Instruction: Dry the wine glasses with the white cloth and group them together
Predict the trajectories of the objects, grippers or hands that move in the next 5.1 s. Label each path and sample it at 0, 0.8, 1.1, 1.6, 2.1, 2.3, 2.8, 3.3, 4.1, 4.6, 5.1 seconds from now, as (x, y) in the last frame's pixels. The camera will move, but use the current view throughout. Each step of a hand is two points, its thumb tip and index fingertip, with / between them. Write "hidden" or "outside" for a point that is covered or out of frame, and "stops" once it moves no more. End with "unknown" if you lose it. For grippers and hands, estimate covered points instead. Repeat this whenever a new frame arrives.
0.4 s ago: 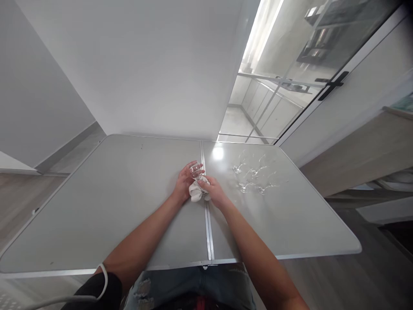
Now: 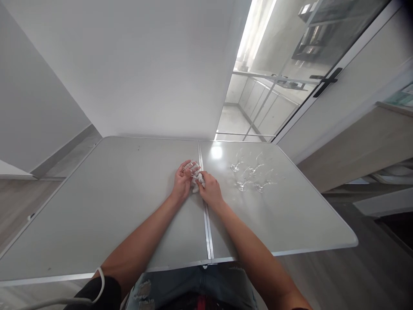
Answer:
clear wine glass: (193, 171) (191, 170) (191, 170) (189, 172) (189, 173) (190, 174) (192, 175) (189, 171) (200, 171) (253, 182) (304, 176)
white cloth: (197, 183) (213, 174) (206, 179) (206, 178) (207, 175) (211, 175) (213, 175) (218, 176) (205, 182) hidden hidden
left hand: (190, 169)/(191, 162) (184, 167)/(186, 160) (191, 172)/(187, 160) (199, 174)/(192, 170) (201, 175)/(193, 172) (202, 176)/(195, 173) (204, 177)/(196, 173) (200, 173)/(192, 172) (205, 179)/(203, 173) (196, 169)/(197, 169) (196, 168)/(199, 172)
right hand: (197, 181)/(197, 177) (210, 171)/(209, 172) (204, 174)/(204, 172) (212, 170)/(205, 172) (205, 174)/(202, 173) (206, 173)/(206, 180) (206, 174)/(207, 173) (211, 172)/(211, 182) (201, 181)/(199, 180) (232, 172)/(226, 171) (290, 177)/(289, 181)

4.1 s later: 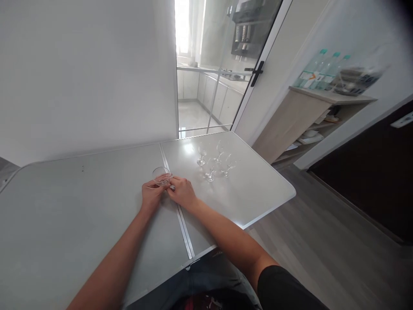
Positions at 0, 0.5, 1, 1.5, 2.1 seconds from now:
clear wine glass: (161, 178) (207, 176) (253, 156) (238, 162) (231, 162)
white cloth: (172, 186) hidden hidden hidden (215, 180)
left hand: (171, 183)/(168, 178) (159, 176)/(160, 176) (158, 175)/(163, 179) stops
right hand: (168, 187)/(167, 186) (190, 171)/(185, 171) (244, 159)/(245, 163) (234, 162)/(235, 161) (206, 180)/(207, 186)

